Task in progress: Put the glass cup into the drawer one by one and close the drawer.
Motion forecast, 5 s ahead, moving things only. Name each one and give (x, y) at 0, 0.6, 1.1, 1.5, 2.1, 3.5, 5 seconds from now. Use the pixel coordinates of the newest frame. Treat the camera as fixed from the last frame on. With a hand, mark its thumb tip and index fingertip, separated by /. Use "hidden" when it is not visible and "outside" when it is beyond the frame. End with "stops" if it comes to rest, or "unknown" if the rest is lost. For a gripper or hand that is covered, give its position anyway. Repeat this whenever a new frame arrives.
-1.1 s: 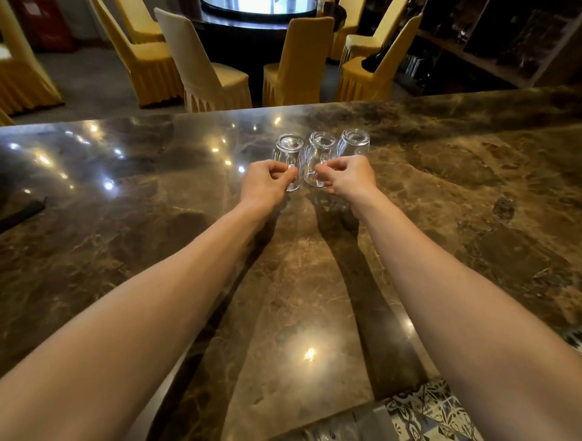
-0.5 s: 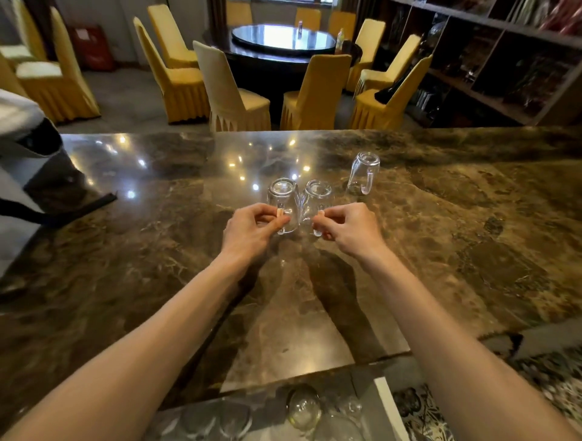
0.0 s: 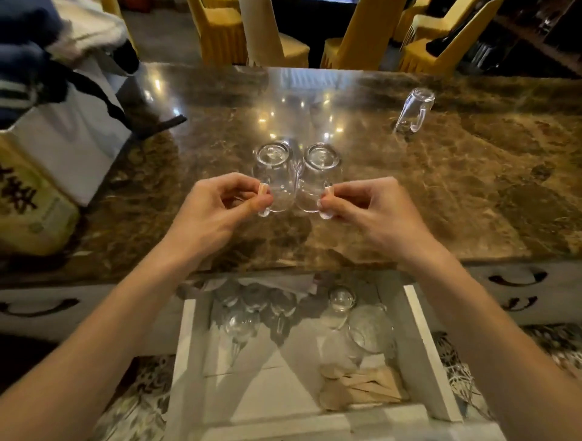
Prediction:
small clear glass cup with handle: (274, 175) (239, 316) (282, 353) (267, 340) stops
small clear glass cup with handle: (319, 176) (284, 309) (306, 322) (308, 313) stops
left hand: (269, 206)/(270, 197) (232, 371)/(234, 352) (279, 398)/(274, 383) (266, 382)/(264, 369) (271, 378)/(267, 364) (290, 224)/(275, 199) (311, 205)/(280, 205)
right hand: (318, 205)/(315, 202) (291, 343)/(286, 342) (297, 346)/(298, 346) (301, 334)/(301, 331) (296, 338)/(298, 338) (408, 129)/(409, 128) (411, 111)/(408, 114)

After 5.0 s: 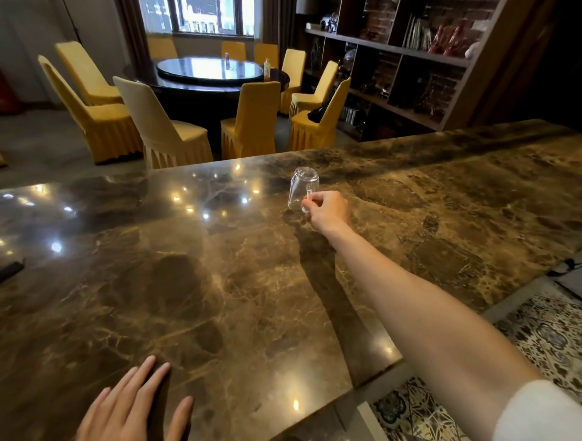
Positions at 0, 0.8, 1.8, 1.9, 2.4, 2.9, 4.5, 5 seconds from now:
small clear glass cup with handle: (303, 189) (214, 407) outside outside outside outside stops
white drawer with black handle: (336, 429) (336, 429) (336, 429) (336, 429) (336, 429) (336, 429) hidden outside
left hand: (202, 383)/(171, 369) (181, 405)/(158, 361) (176, 409)/(154, 367) (176, 408)/(155, 366) (177, 407)/(157, 367) (169, 418)/(155, 373) (173, 414)/(159, 379) (170, 409)/(160, 374)
right hand: (303, 199)/(302, 201) outside/(252, 428) outside outside outside outside unknown

